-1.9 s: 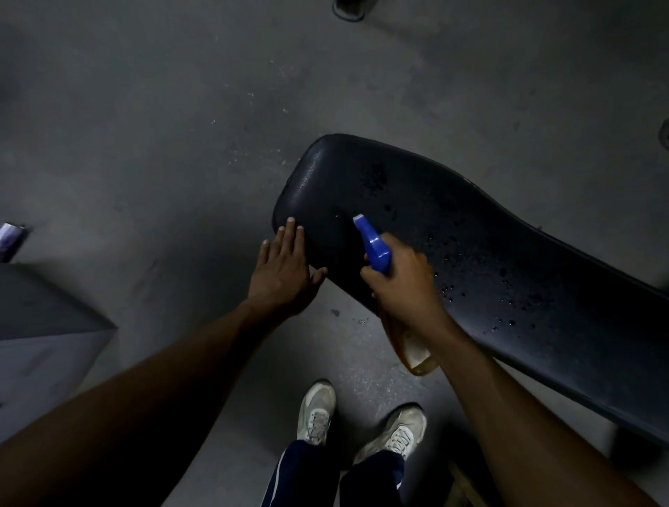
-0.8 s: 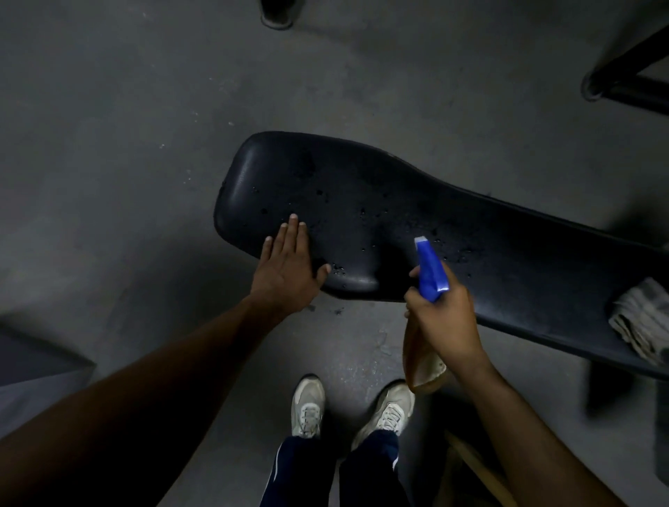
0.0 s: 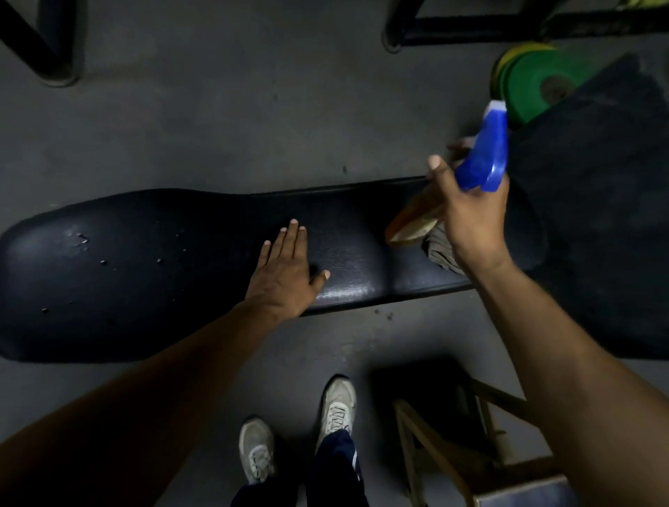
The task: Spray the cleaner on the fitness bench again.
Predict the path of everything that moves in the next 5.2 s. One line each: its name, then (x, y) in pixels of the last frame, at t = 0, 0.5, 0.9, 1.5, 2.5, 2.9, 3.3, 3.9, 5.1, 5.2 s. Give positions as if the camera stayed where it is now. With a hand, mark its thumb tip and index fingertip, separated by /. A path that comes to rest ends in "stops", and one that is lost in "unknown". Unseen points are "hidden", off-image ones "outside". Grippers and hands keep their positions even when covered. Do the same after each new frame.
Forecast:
spray bottle with blue trigger: (450, 188) (454, 182) (451, 174) (452, 199) (465, 190) (447, 179) (454, 171) (460, 166) (439, 202) (432, 206)
left hand: (327, 266)/(299, 222) (368, 255)/(345, 211) (365, 256)/(344, 213) (360, 265)/(339, 223) stops
right hand: (436, 157)/(456, 149) (426, 168)/(457, 145) (425, 182)/(454, 159) (421, 180)/(441, 189) (448, 205)/(463, 187) (434, 200)/(445, 176) (432, 189)/(446, 169) (437, 181)/(456, 159) (421, 193)/(428, 195) (407, 207)/(415, 205)

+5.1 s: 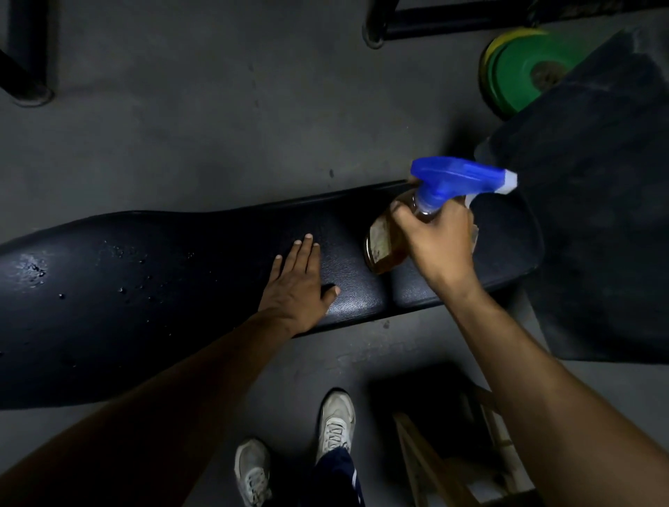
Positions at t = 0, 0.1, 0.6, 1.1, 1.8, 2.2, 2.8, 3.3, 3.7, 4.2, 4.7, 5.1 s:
spray bottle with blue trigger: (416, 214) (408, 219) (406, 208) (417, 202) (421, 201) (417, 208) (408, 213) (383, 211) (385, 201) (384, 202) (387, 208) (387, 208)
folded grey checked cloth: (473, 238) (473, 238) (473, 238) (473, 238) (473, 238) (473, 238) (473, 238) (473, 238) (473, 238) (473, 238) (443, 239) (428, 266)
left hand: (337, 283)/(313, 240) (337, 283)/(314, 240) (336, 284)/(312, 240) (336, 284)/(312, 240) (337, 286)/(312, 240) (337, 284)/(312, 240) (337, 285)/(312, 240) (325, 286)/(301, 240) (319, 287)/(295, 242) (320, 287)/(295, 242) (325, 285)/(300, 240) (325, 292)/(298, 247)
right hand: (394, 205)/(404, 207) (379, 223)/(391, 218) (370, 223)/(393, 199) (377, 226)/(410, 182) (404, 242)/(421, 197) (385, 216)/(417, 199) (387, 217)/(410, 204) (356, 230)/(378, 204) (358, 223)/(385, 194) (365, 231)/(398, 192) (423, 278)/(440, 236) (420, 285)/(417, 268)

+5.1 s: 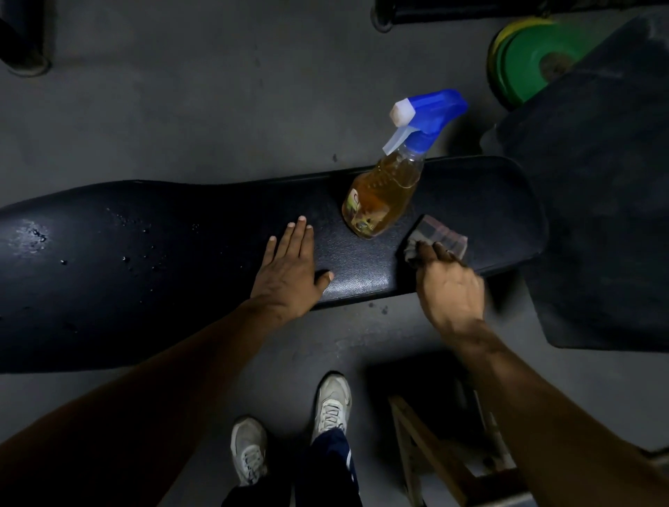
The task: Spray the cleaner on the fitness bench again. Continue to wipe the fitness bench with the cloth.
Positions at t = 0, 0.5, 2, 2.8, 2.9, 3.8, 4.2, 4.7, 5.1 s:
folded grey checked cloth: (436, 244) (229, 281) (97, 240) (100, 224) (77, 217) outside outside outside outside
left hand: (330, 268)/(305, 221) (243, 293)/(208, 249) (156, 266)/(118, 224) (133, 263)/(95, 221) (119, 264)/(79, 222) (60, 312)/(27, 263) (50, 324)/(12, 278) (21, 300)/outside (29, 272)/outside
right hand: (426, 263)/(423, 247) (280, 300)/(267, 262) (193, 269)/(189, 231) (202, 264)/(198, 227) (182, 250)/(193, 214) (126, 376)/(133, 330) (70, 369)/(78, 319) (54, 322)/(66, 279) (126, 255)/(145, 220)

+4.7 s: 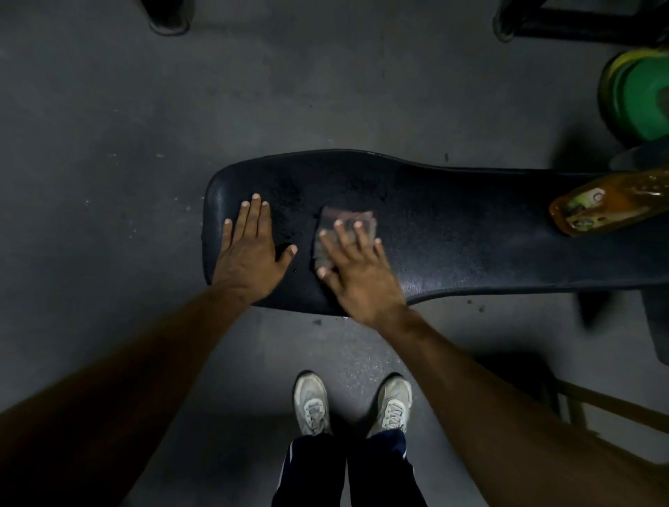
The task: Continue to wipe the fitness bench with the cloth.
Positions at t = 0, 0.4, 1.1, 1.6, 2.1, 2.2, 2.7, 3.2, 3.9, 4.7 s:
folded grey checked cloth: (345, 239) (402, 199) (350, 168) (325, 164) (348, 253) (328, 252) (319, 256) (285, 225) (248, 180) (230, 253)
left hand: (292, 243)/(259, 199) (299, 219)/(267, 176) (294, 229)/(264, 186) (267, 239)/(231, 198) (264, 265)/(226, 225) (265, 270)/(227, 231) (259, 295)/(218, 255) (247, 307)/(202, 269) (247, 292)/(203, 257) (240, 312)/(196, 279)
right hand: (325, 267)/(327, 231) (381, 217)/(389, 189) (331, 188)/(336, 159) (305, 187)/(308, 156) (338, 285)/(335, 247) (312, 288)/(312, 247) (315, 288)/(300, 251) (282, 251)/(271, 217) (239, 202)/(229, 171) (249, 287)/(214, 260)

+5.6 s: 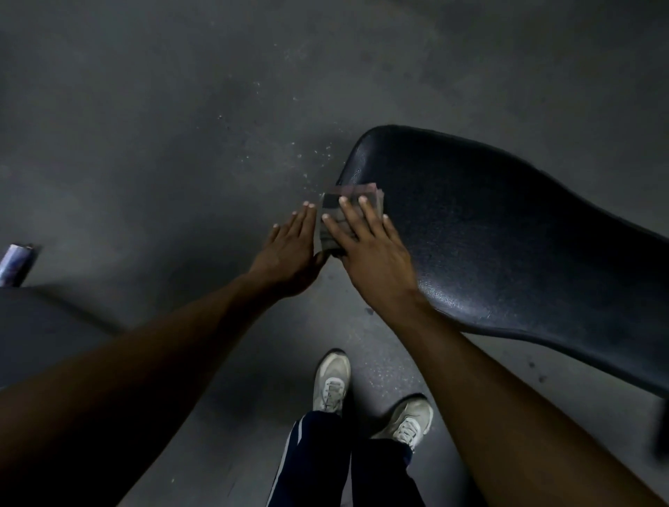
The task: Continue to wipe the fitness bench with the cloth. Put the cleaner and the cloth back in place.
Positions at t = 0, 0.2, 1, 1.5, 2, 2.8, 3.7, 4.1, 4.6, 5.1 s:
folded grey checked cloth: (350, 215) (387, 255) (581, 338) outside outside outside outside outside outside outside
left hand: (331, 249)/(310, 205) (350, 261)/(332, 203) (501, 309)/(510, 248) (593, 361)/(611, 299) outside outside unknown
right hand: (344, 255)/(329, 210) (401, 298)/(371, 252) (579, 377)/(578, 317) outside outside outside outside outside outside outside

